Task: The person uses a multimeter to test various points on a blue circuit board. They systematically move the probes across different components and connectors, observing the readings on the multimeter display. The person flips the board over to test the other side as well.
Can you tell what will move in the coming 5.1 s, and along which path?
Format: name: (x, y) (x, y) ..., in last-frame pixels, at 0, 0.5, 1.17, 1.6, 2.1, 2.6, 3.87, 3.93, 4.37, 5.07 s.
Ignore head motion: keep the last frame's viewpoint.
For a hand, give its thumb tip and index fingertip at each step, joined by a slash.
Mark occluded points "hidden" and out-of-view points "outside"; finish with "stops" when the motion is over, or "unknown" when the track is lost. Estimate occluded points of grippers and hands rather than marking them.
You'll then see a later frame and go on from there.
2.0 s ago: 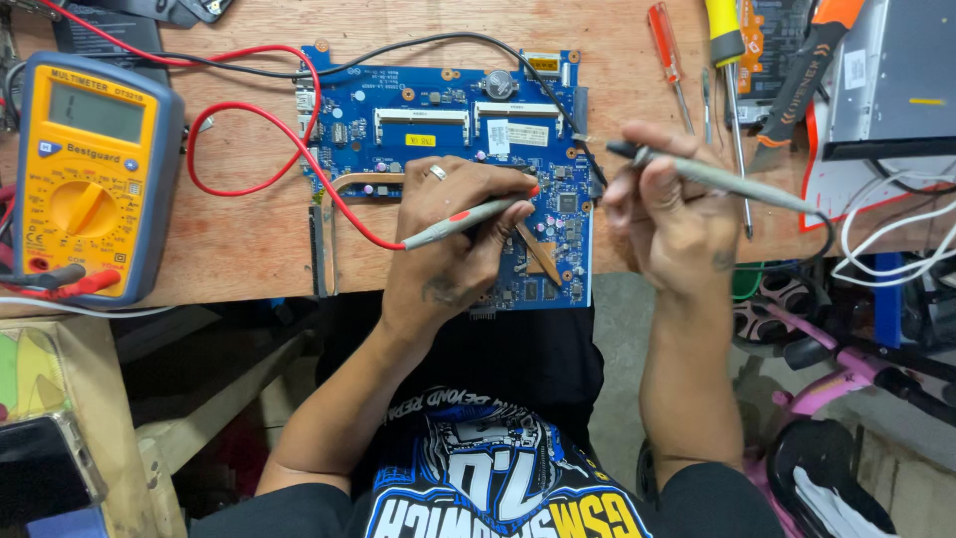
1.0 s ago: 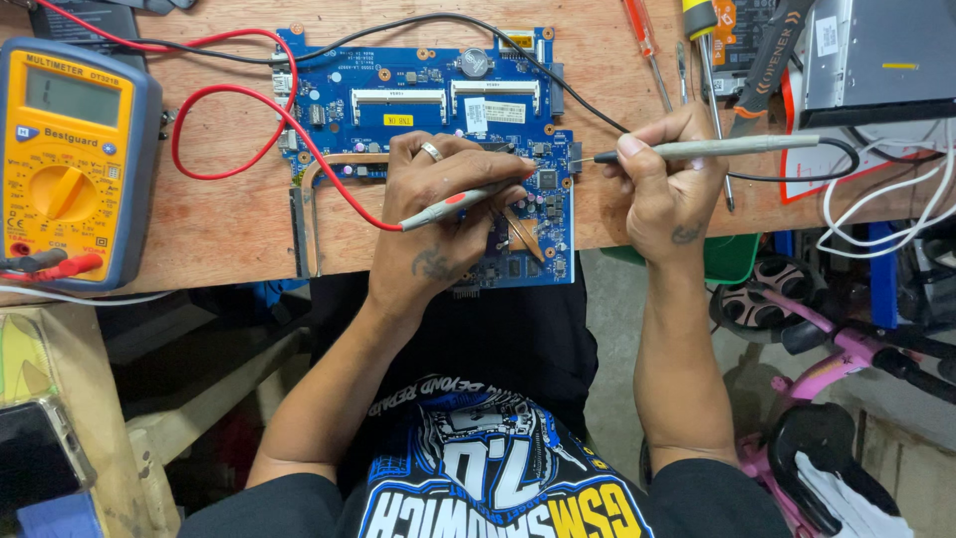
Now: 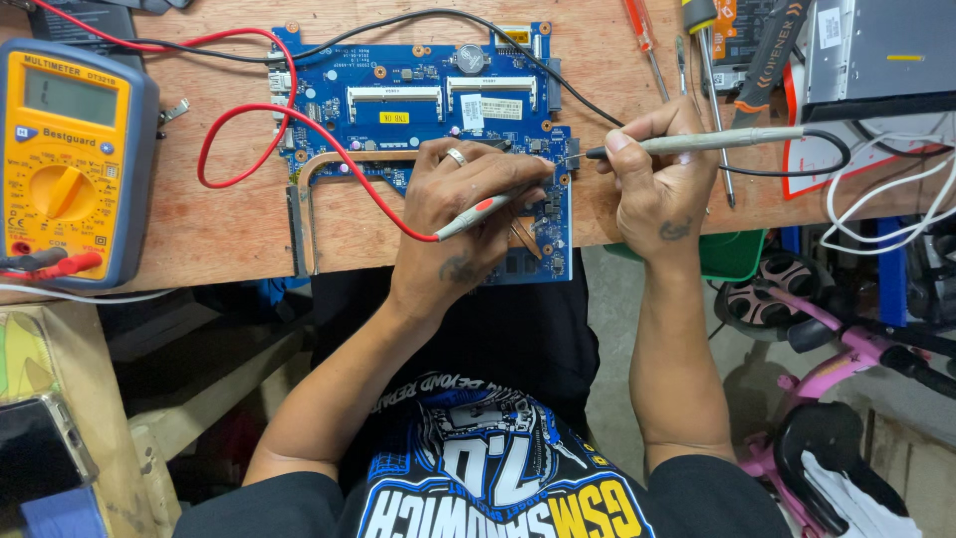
grey multimeter probe with red tip and red lead: (490, 206) (489, 205) (491, 201) (493, 199) (490, 200) (484, 198) (470, 199) stops
left hand: (547, 194)/(549, 172) (540, 193)/(545, 168) (532, 192)/(544, 166) (530, 195)/(546, 166) (526, 193)/(544, 163) (538, 185)/(540, 164) (525, 179)/(527, 160) stops

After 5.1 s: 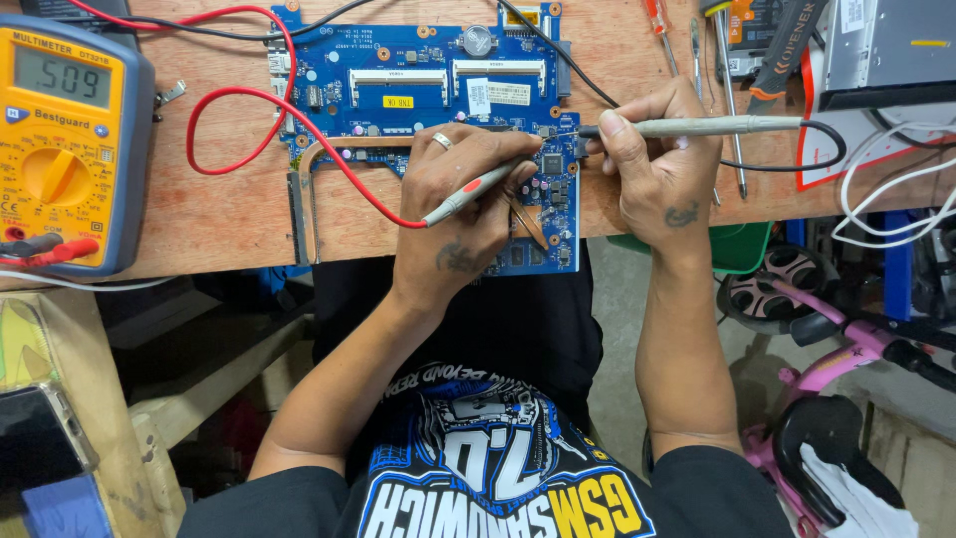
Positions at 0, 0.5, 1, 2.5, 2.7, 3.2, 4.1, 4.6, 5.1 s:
grey multimeter probe with red tip and red lead: (476, 187) (476, 187) (477, 188) (194, 168) (200, 164) (214, 163) (222, 184) (226, 181) (229, 188)
grey multimeter probe with black tip and black lead: (690, 127) (688, 128) (689, 125) (709, 120) (711, 117) (711, 118) (512, 58) (507, 91) (501, 93)
left hand: (534, 168)/(537, 148) (533, 169)/(536, 149) (533, 169)/(535, 150) (289, 132)/(287, 122) (290, 134)/(294, 130) (297, 132)/(301, 140) (298, 149)/(301, 153) stops
right hand: (607, 114)/(624, 123) (607, 115)/(625, 123) (610, 111)/(626, 120) (626, 105)/(643, 115) (629, 103)/(646, 112) (630, 104)/(646, 114) (422, 75)/(450, 67) (427, 104)/(461, 100) (422, 103)/(459, 101)

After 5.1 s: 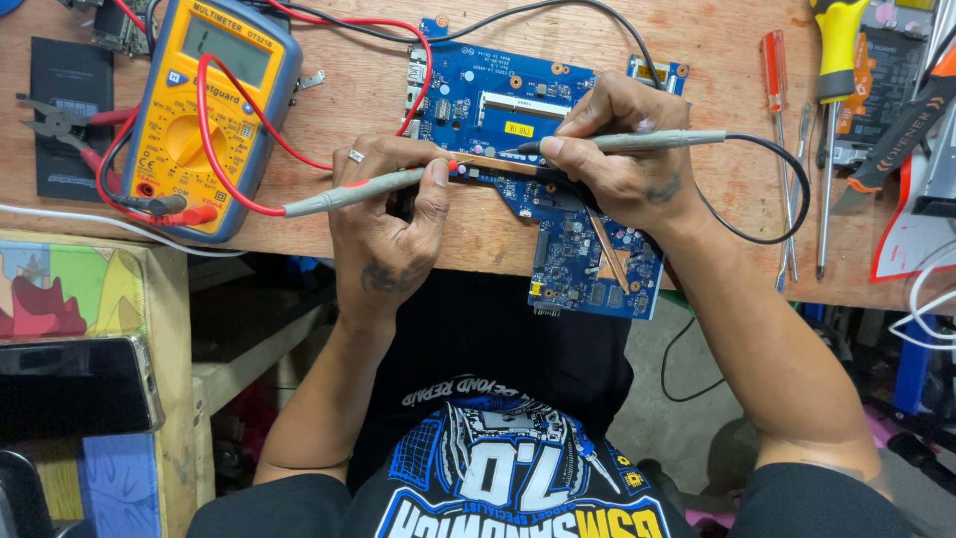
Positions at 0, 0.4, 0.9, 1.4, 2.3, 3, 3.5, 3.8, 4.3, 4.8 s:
grey multimeter probe with black tip and black lead: (624, 143) (620, 142) (618, 141) (615, 138) (606, 62) (525, 30) (503, 32) (505, 31) (515, 29) (515, 32)
right hand: (547, 139)/(582, 143) (544, 142)/(576, 143) (543, 141)/(571, 140) (539, 139)/(563, 137) (527, 100)/(537, 96) (479, 77)/(496, 84) (464, 83)/(488, 85) (465, 82)/(492, 87) stops

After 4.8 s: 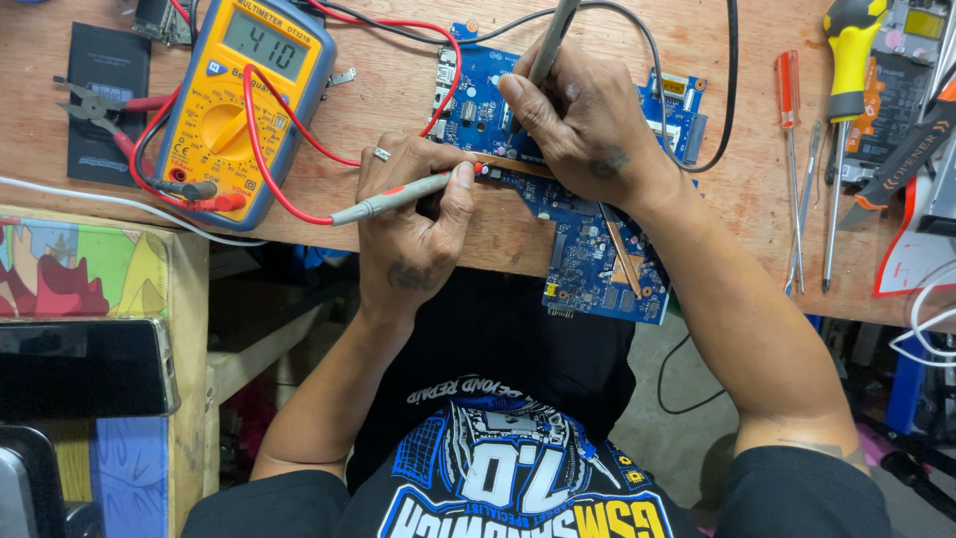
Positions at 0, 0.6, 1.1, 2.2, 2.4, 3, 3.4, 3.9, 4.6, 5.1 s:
grey multimeter probe with black tip and black lead: (551, 40) (551, 41) (547, 41) (539, 36) (546, 37) (592, 50) stops

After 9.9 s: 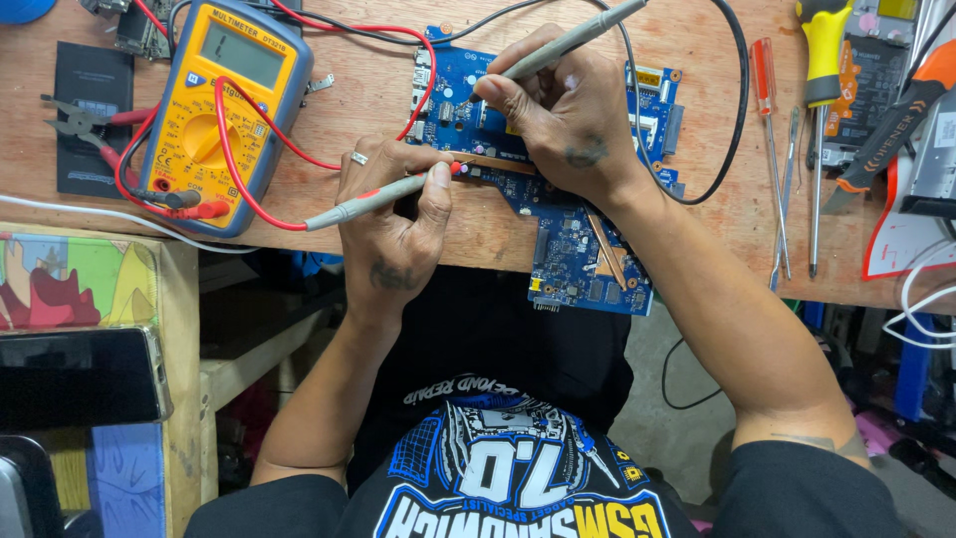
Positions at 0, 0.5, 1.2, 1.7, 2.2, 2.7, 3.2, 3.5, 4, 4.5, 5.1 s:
right hand: (482, 86)/(496, 79) (482, 84)/(495, 77) (482, 84)/(495, 77) (481, 85)/(495, 75) (481, 85)/(494, 78) (482, 85)/(493, 75) (480, 86)/(493, 74) (481, 84)/(492, 72) (484, 84)/(492, 70) (484, 78)/(493, 71) (498, 65)/(509, 65)

